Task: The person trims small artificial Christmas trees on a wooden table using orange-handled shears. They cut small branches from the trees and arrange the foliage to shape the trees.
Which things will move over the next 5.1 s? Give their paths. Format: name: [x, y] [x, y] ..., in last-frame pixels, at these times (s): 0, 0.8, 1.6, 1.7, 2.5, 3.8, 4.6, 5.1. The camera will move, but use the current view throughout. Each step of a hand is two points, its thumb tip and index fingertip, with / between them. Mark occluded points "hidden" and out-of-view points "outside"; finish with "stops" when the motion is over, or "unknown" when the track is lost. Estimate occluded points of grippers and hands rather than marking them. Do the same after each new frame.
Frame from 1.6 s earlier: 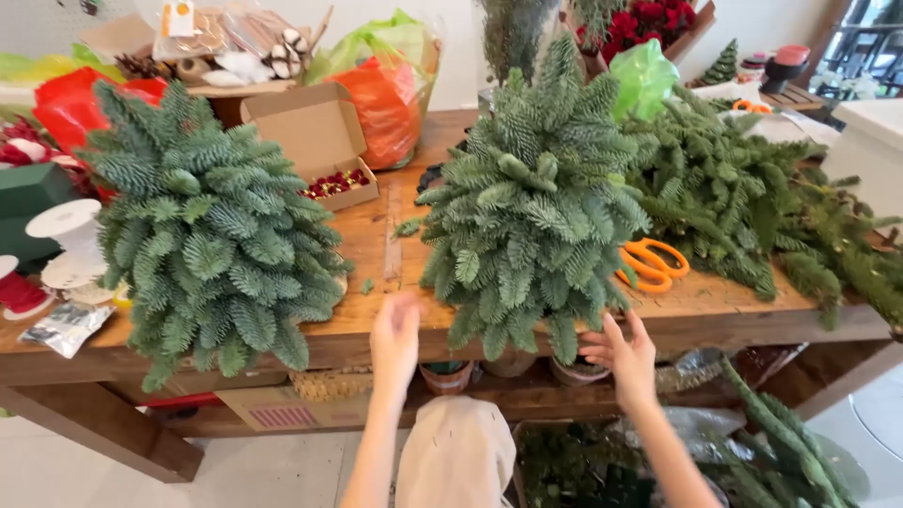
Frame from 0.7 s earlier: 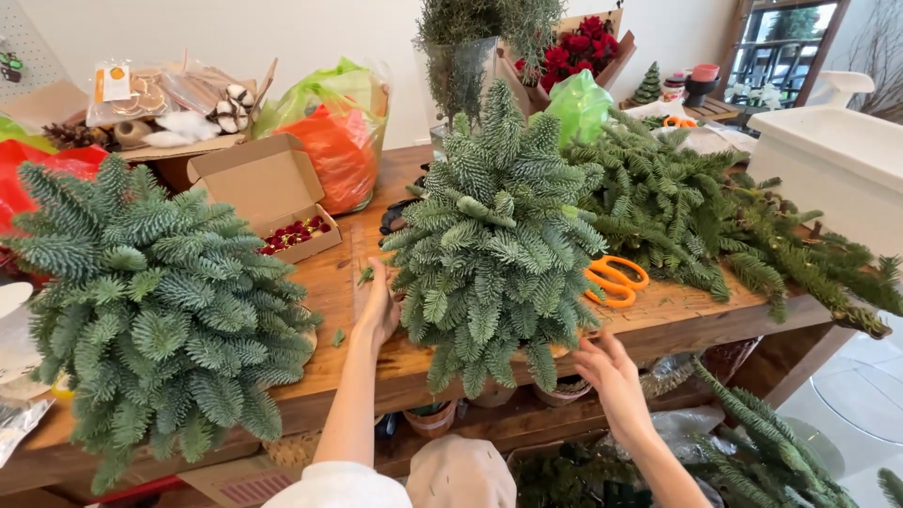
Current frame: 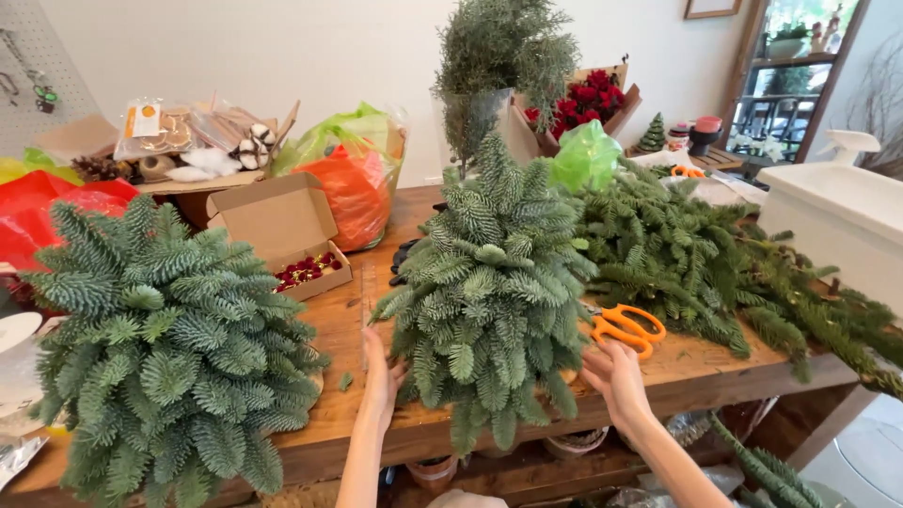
small green fir tree with pointed top: [488, 294] [473, 282] [467, 283] [467, 283] [465, 289] [468, 281] [456, 294] [456, 294]
orange-handled shears: [618, 326] [618, 326] [618, 326] [618, 326] [618, 326] [618, 326] [613, 327] [668, 322]
left hand: [366, 330]/[370, 323] [377, 349]/[376, 360] [372, 333]/[377, 350] [371, 326]/[371, 335] [377, 291]/[377, 283] [426, 365]/[417, 365] [515, 389]/[520, 385] [643, 277]/[641, 269]
right hand: [607, 344]/[608, 340] [590, 318]/[599, 327] [583, 280]/[590, 290] [590, 282]/[598, 290] [614, 414]/[636, 383] [596, 318]/[596, 312] [634, 338]/[627, 311] [653, 328]/[672, 289]

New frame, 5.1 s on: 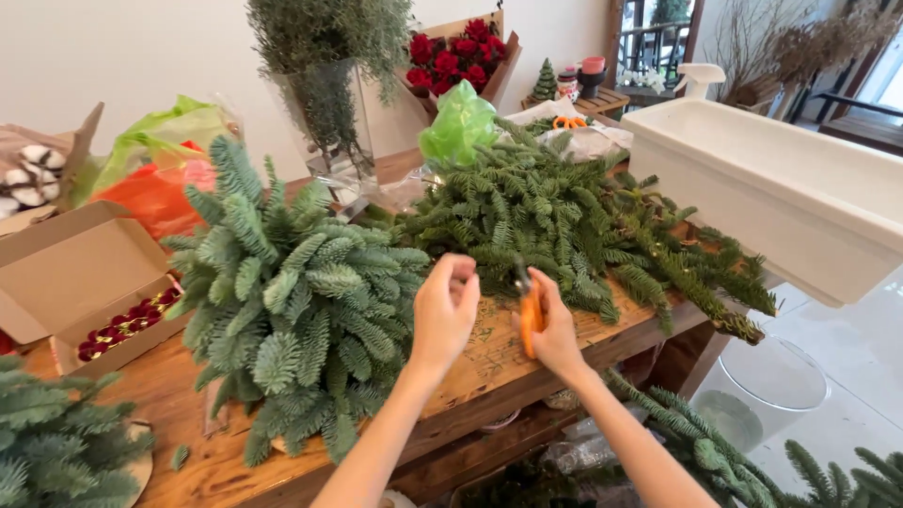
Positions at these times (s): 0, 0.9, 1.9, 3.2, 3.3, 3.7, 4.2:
orange-handled shears: [529, 308] [558, 325] outside outside outside outside outside
small fir sprig: hidden [591, 267] [556, 494] outside outside outside outside
left hand: [476, 278]/[476, 268] [485, 244]/[493, 232] outside outside outside outside outside
right hand: [514, 318]/[527, 273] [539, 309]/[551, 296] [569, 500]/[581, 472] outside outside outside outside

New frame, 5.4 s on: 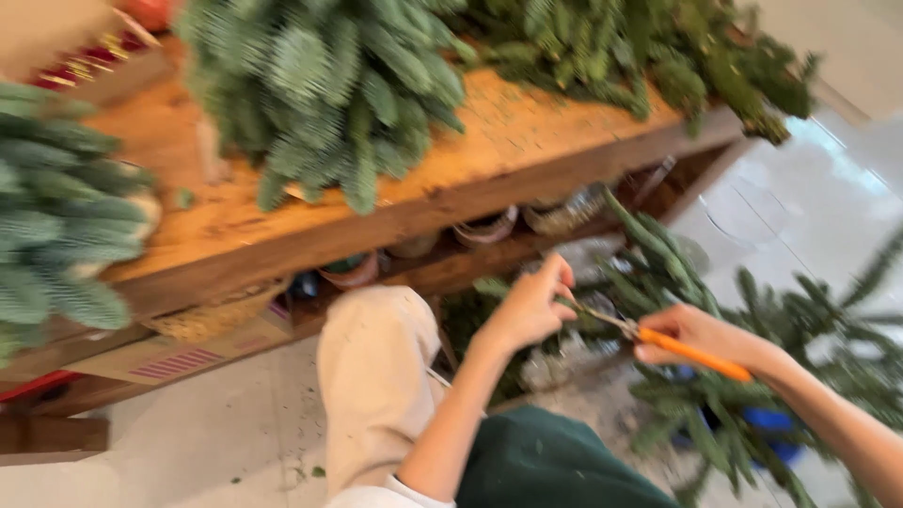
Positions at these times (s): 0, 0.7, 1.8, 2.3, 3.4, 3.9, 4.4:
orange-handled shears: [663, 341] [556, 102] [525, 94] stops
small fir sprig: [533, 294] [364, 268] [390, 175] [379, 183] [393, 160] [373, 110] [386, 97]
left hand: [571, 317]/[566, 286] [358, 229]/[338, 232] [351, 124]/[330, 115] [350, 130]/[339, 112] [255, 187]/[260, 168] [238, 211]/[243, 194] [176, 98]/[181, 84]
right hand: [634, 356]/[670, 353] [555, 118]/[566, 84] [412, 107]/[391, 96] [368, 103]/[391, 100] [366, 126]/[359, 122] [367, 100]/[365, 127] [370, 109]/[357, 118]

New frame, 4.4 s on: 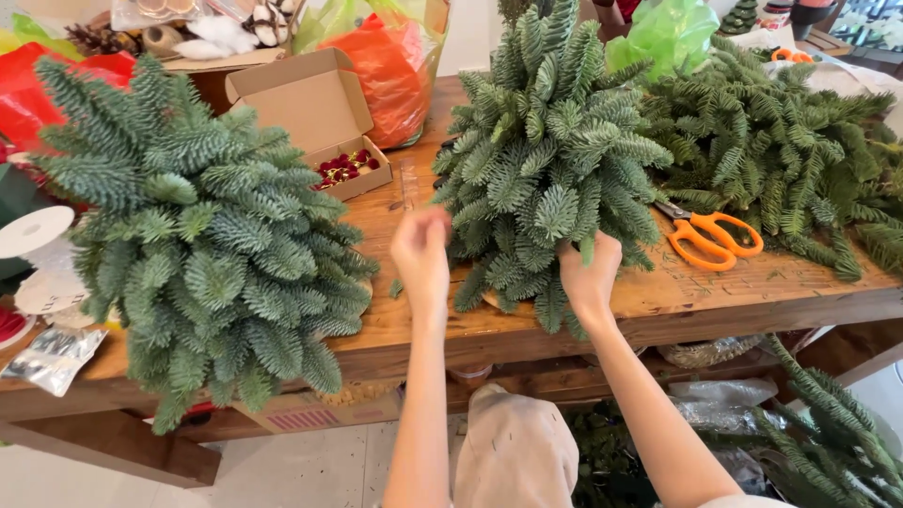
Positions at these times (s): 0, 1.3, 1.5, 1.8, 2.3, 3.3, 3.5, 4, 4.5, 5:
small fir sprig: [587, 233] [577, 248] [571, 244] [582, 246] [571, 247] hidden hidden hidden hidden hidden
left hand: [436, 221]/[443, 212] [458, 131]/[454, 143] [452, 131]/[451, 141] [454, 133]/[450, 147] [450, 136]/[451, 143] [550, 295]/[545, 290] [589, 297]/[561, 287] [497, 287]/[498, 280] [415, 167]/[412, 193] [420, 168]/[424, 199]
right hand: [569, 240]/[557, 247] [577, 258]/[583, 263] [557, 251]/[559, 260] [564, 253]/[562, 261] [550, 251]/[550, 246] [637, 264]/[641, 250] [612, 266]/[616, 245] [641, 271]/[641, 256] [667, 242]/[636, 254] [661, 260]/[639, 264]

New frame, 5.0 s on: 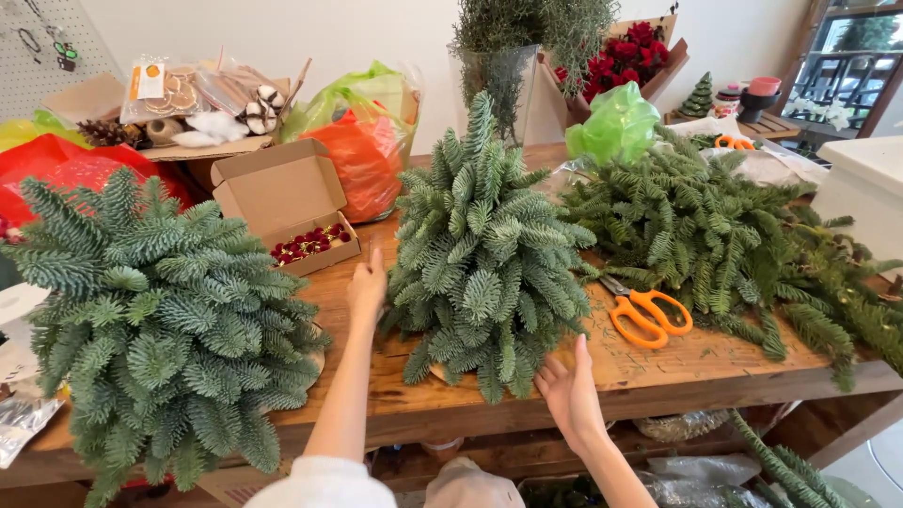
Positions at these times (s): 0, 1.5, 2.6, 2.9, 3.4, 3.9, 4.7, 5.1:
left hand: [378, 248]/[385, 274] [401, 249]/[410, 259] [403, 257]/[404, 260] [411, 245]/[394, 247] [388, 287]/[384, 277] [417, 353]/[392, 324] [398, 292]/[399, 288] [395, 295]/[396, 286]
right hand: [584, 340]/[577, 340] [580, 342]/[584, 342] [550, 322]/[578, 323] [547, 327]/[572, 328] [568, 286]/[579, 281] [592, 252]/[596, 246] [606, 329]/[618, 338] [624, 306]/[617, 327]

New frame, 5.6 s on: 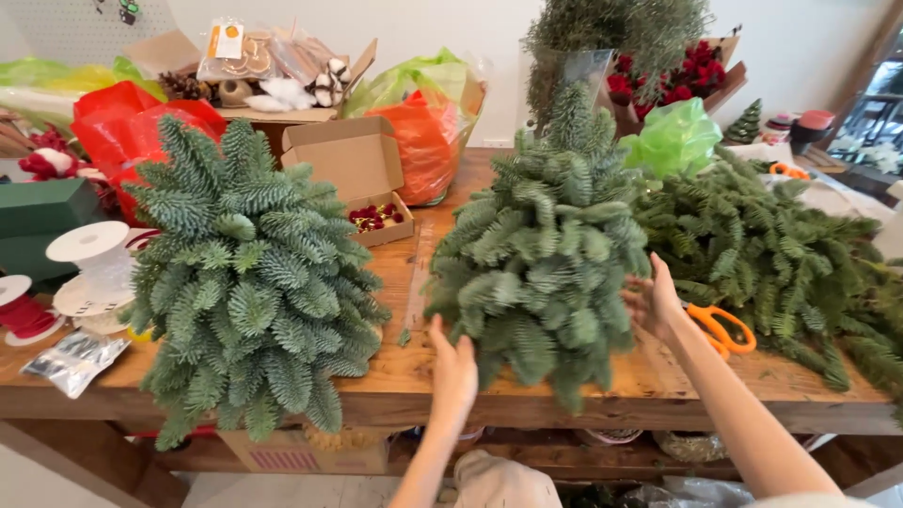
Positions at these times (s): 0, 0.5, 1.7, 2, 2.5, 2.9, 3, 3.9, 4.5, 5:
orange-handled shears: [715, 327] [715, 327] [835, 357] [825, 285] [816, 264] [819, 344] [820, 348] [685, 302] [803, 345] [765, 369]
dark green fir branch: hidden hidden [800, 261] [800, 261] [792, 241] [797, 276] [775, 282] [811, 273] stops
left hand: [461, 335]/[435, 314] [478, 357]/[446, 327] [644, 414]/[659, 405] [658, 425]/[669, 423] [647, 419]/[658, 423] [693, 420]/[700, 425] [698, 424]/[705, 429] [658, 435]/[669, 440] [736, 376]/[717, 359] [729, 260]/[690, 269]
right hand: [652, 254]/[624, 283] [654, 262]/[630, 274] [807, 350]/[827, 344] [799, 269]/[834, 276] [791, 260]/[813, 251] [779, 330]/[795, 325] [781, 328]/[791, 330] [685, 311]/[677, 298] [769, 334]/[777, 326] [732, 355]/[742, 349]

